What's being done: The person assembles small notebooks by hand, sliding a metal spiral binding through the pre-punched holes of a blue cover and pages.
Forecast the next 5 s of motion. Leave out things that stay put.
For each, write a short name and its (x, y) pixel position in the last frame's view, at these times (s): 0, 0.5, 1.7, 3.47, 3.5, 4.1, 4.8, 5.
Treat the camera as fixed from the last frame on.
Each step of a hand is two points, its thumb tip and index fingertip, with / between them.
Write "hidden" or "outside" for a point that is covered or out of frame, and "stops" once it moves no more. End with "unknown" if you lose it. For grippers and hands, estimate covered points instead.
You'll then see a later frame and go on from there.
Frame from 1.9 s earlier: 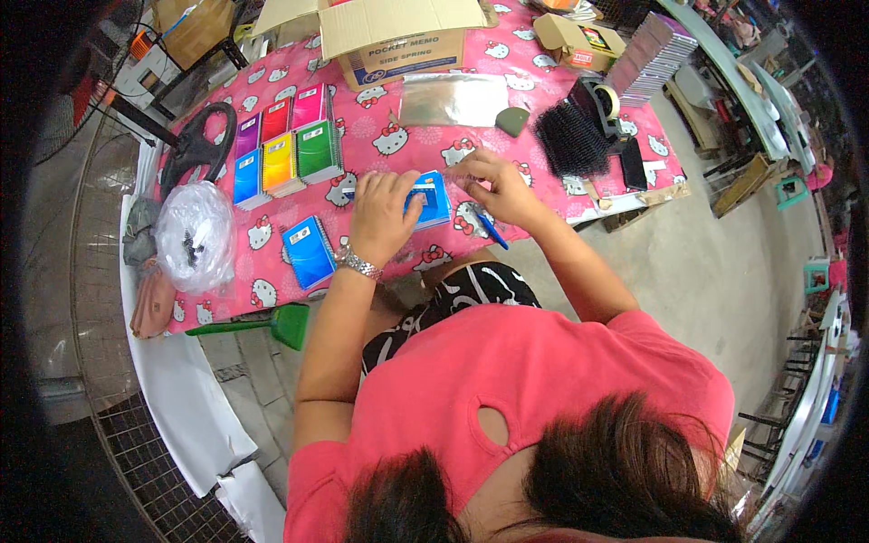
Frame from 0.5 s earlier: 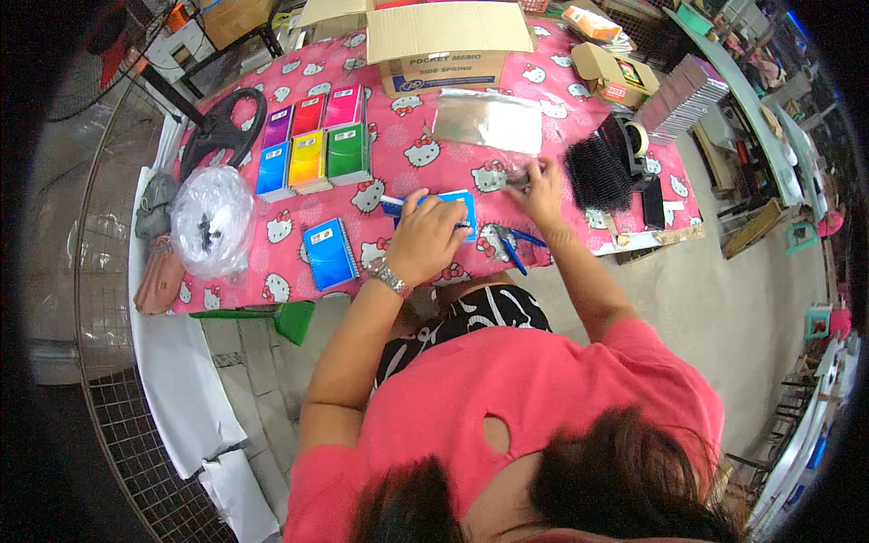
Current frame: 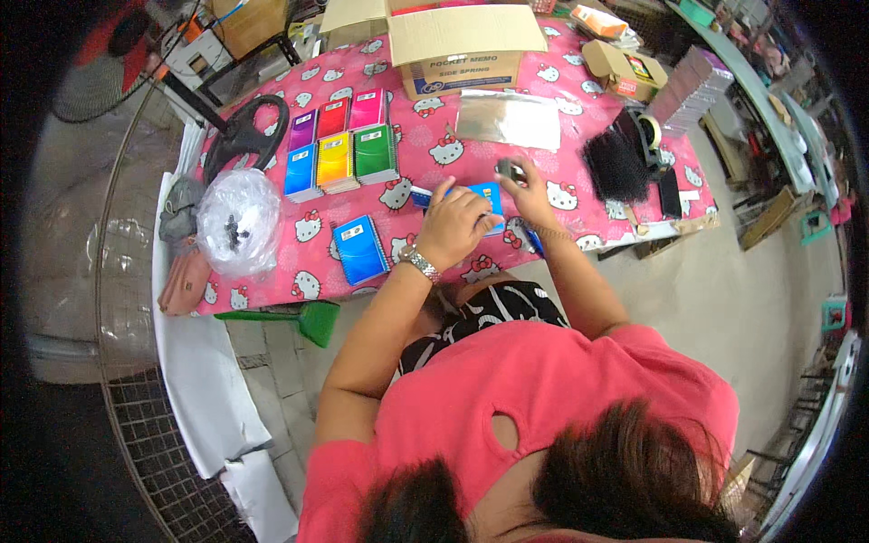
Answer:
blue pocket notebook: (445, 200) (479, 201) (473, 193) (456, 173) (455, 174) (350, 234) (361, 246) (395, 228)
dark green pad tool: (511, 171) (509, 181) (463, 167) (532, 175) stops
blue-handled cutting pliers: (531, 239) (531, 239) (531, 239) (443, 231) (443, 231) (534, 193) (554, 233) (554, 233)
black spiral coil: (532, 229) (518, 216) (458, 193) (435, 165) (435, 165) (398, 210) (370, 246) hidden
left hand: (496, 218)/(489, 207) (481, 211)/(463, 193) (437, 196)/(429, 184) (407, 199)/(406, 187) (405, 201)/(405, 187) (332, 199)/(327, 198) (354, 245)/(336, 226) (437, 218)/(427, 193)
right hand: (502, 179)/(515, 161) (514, 184)/(485, 181) (467, 184)/(448, 176) (443, 256)/(443, 210) (442, 256)/(441, 210) (521, 216)/(524, 191) (584, 173)/(588, 169) (595, 165)/(595, 162)

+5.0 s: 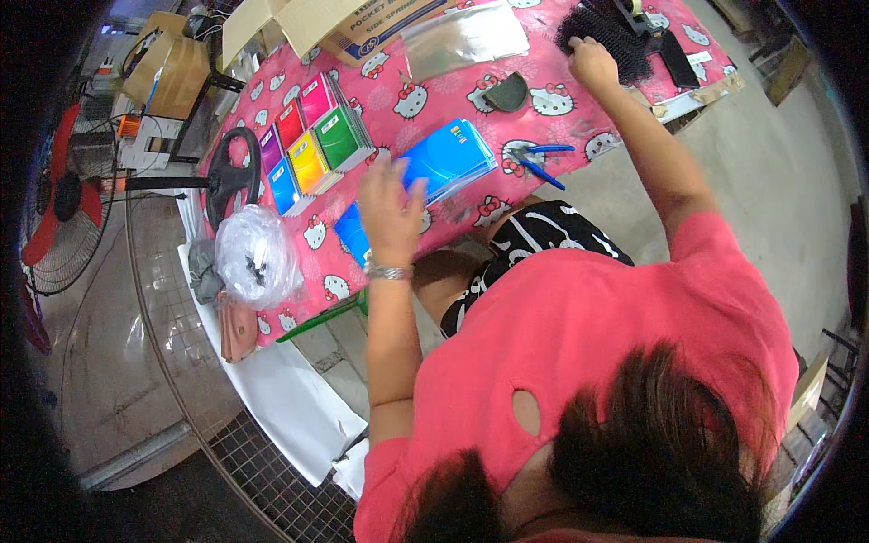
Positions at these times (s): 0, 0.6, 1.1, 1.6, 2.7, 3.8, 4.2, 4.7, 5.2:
blue pocket notebook: (445, 157) (435, 160) (436, 157) (430, 162) (415, 170) (430, 152) (433, 153) (427, 153) (422, 133)
dark green pad tool: (506, 92) (506, 92) (506, 92) (506, 92) (492, 97) (455, 107) (418, 127) (399, 125) (488, 102)
black spiral coil: hidden (563, 57) (550, 35) (473, 131) (490, 168) (472, 149) (441, 144) (430, 146) (411, 122)
left hand: (415, 184)/(394, 164) (420, 166)/(422, 149) (436, 158)/(423, 141) (439, 157)/(430, 146) (450, 164)/(439, 153) (450, 156)/(423, 144) (411, 158)/(397, 148) (412, 156)/(397, 146) (399, 160)/(391, 156)
right hand: (575, 51)/(575, 48) (557, 66)/(548, 58) (556, 43)/(543, 34) (480, 140)/(456, 132) (490, 102)/(489, 77) (452, 138)/(426, 135) (426, 132)/(403, 130) (419, 130)/(397, 133) (496, 134)/(495, 95)

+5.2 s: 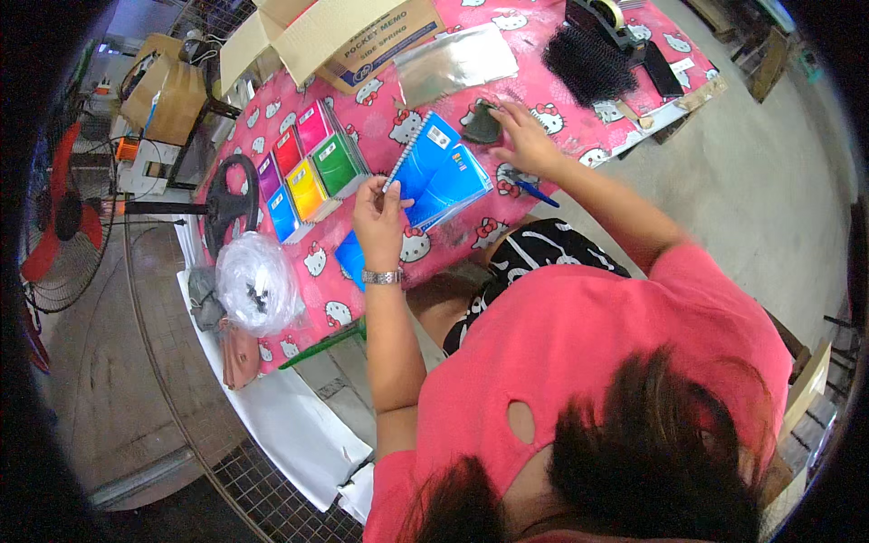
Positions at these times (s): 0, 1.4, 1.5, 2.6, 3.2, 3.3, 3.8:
blue pocket notebook: (422, 157) (424, 164) (428, 161) (355, 261) stops
blue pocket notebook: (455, 185) (455, 185) (455, 185) (455, 185) (455, 185) (455, 185) (433, 183)
blue-handled cutting pliers: (531, 187) (523, 179) (517, 168) (520, 168) (529, 185) stops
black spiral coil: (409, 147) (411, 155) (417, 150) (377, 250) stops
black spiral coil: hidden hidden hidden (518, 103) (526, 94) (517, 88) (474, 155)
left hand: (398, 185)/(391, 180) (396, 183)/(391, 182) (396, 184)/(390, 183) (345, 282)/(335, 284) (368, 270)/(354, 271) (406, 238)/(390, 229) (439, 201)/(440, 186)
right hand: (490, 155)/(488, 117) (522, 190)/(521, 163) (513, 187)/(514, 156) (514, 184)/(510, 159) (535, 108)/(533, 93) (528, 106)/(521, 87) (483, 164)/(467, 154)

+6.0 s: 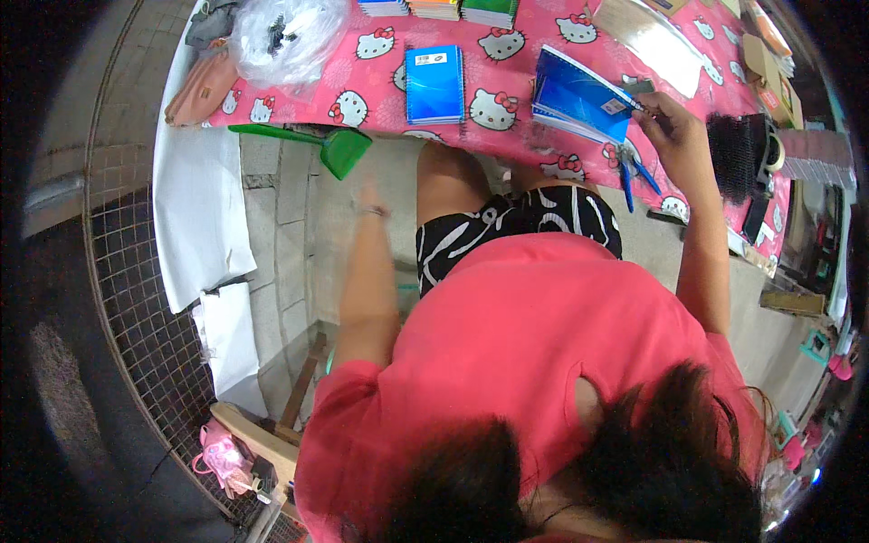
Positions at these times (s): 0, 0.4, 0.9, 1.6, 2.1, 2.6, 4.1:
blue pocket notebook: (584, 92) (591, 95) (570, 86) (569, 89) (564, 88) (567, 87) (583, 76)
dark green pad tool: (638, 88) (638, 88) (638, 88) (611, 94) (649, 105) (660, 97) (658, 107)
black spiral coil: (642, 109) (652, 114) (659, 122) (662, 151) (651, 135) (654, 130) (623, 62)
left hand: (354, 167)/(354, 168) (459, 193)/(447, 179) (603, 107)/(602, 90) (593, 103)/(587, 71) (594, 104)/(584, 62) (585, 90)/(572, 63) (565, 62)/(557, 62)
right hand: (637, 116)/(637, 101) (642, 119)/(642, 102) (636, 127)/(638, 94) (606, 109)/(623, 87) (657, 120)/(630, 97) (673, 114)/(638, 80) (623, 157)/(655, 133)

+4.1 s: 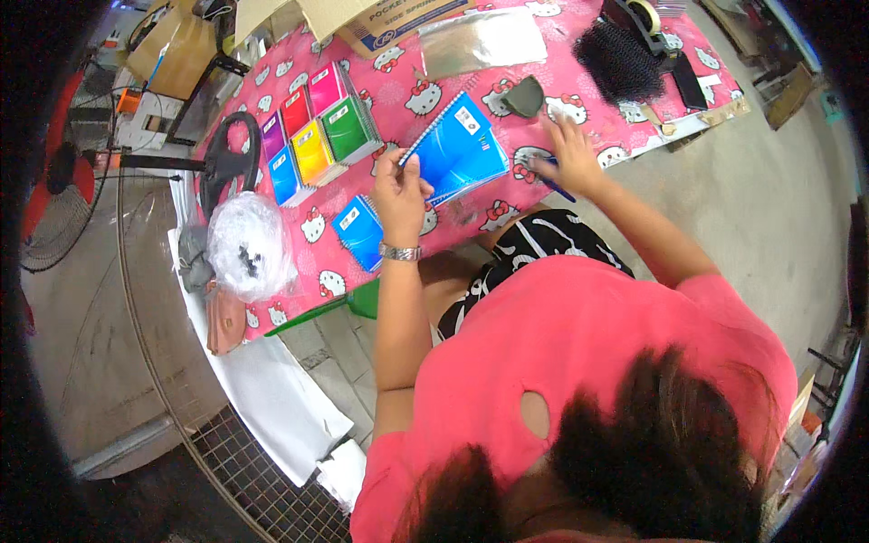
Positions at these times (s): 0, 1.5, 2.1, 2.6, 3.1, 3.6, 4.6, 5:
blue pocket notebook: (447, 138) (363, 235) (362, 227) (364, 234) (362, 232) (358, 225) stops
black spiral coil: (436, 122) (380, 224) (382, 220) (382, 222) (380, 223) (375, 218) (388, 205) (388, 205)
black spiral coil: hidden hidden hidden hidden hidden (568, 46) (497, 135) (493, 151)
left hand: (414, 155)/(412, 157) (336, 206)/(327, 200) (374, 230)/(342, 228) (342, 270)/(350, 262) (322, 270)/(341, 245) (332, 259)/(353, 237) (457, 159)/(454, 145) (462, 159)/(453, 147)
right hand: (537, 159)/(540, 116) (545, 159)/(544, 130) (587, 73)/(587, 69) (591, 59)/(594, 47) (601, 55)/(598, 36) (589, 67)/(580, 43) (496, 146)/(482, 130) (496, 157)/(482, 147)

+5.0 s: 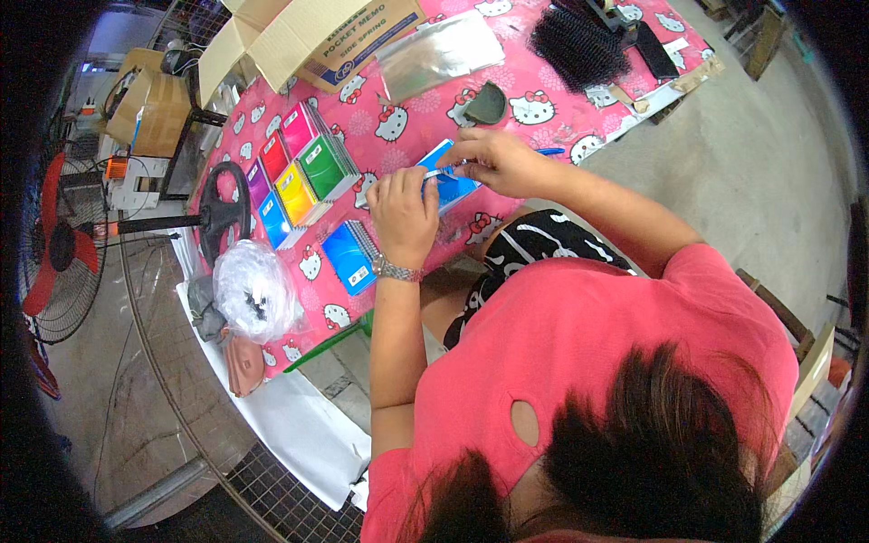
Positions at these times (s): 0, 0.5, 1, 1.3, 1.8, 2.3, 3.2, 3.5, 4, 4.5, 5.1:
blue pocket notebook: (421, 185) (411, 197) (414, 195) (428, 188) (430, 189) (423, 188) (427, 181) (424, 156) (421, 159) (429, 157) (371, 191)
dark green pad tool: (485, 105) (485, 105) (446, 136) (457, 155) (452, 156) (438, 146) (411, 147) (486, 113) stops
blue-handled cutting pliers: (547, 152) (547, 152) (547, 152) (547, 152) (547, 152) (547, 152) (547, 152) (547, 152) (493, 171) (411, 216) (453, 188)
black spiral coil: (459, 170) (457, 183) (488, 186) (491, 175) (480, 174) (450, 174) (428, 173) (406, 147) (404, 150) (411, 155) (341, 195)
left hand: (432, 183)/(422, 172) (442, 191)/(433, 175) (433, 187)/(414, 180) (455, 184)/(430, 172) (449, 185)/(425, 174) (409, 190)/(398, 180) (412, 187)/(396, 179) (387, 184)/(382, 179) (389, 188)/(384, 185) (394, 194)/(392, 183) (348, 232)/(339, 225)
right hand: (463, 176)/(448, 168) (449, 189)/(440, 165) (456, 147)/(427, 138) (477, 162)/(438, 160) (466, 172)/(445, 162) (452, 147)/(419, 159) (427, 163)/(408, 162) (487, 134)/(482, 94) (502, 184)/(493, 143) (437, 231)/(411, 192) (458, 204)/(441, 175)

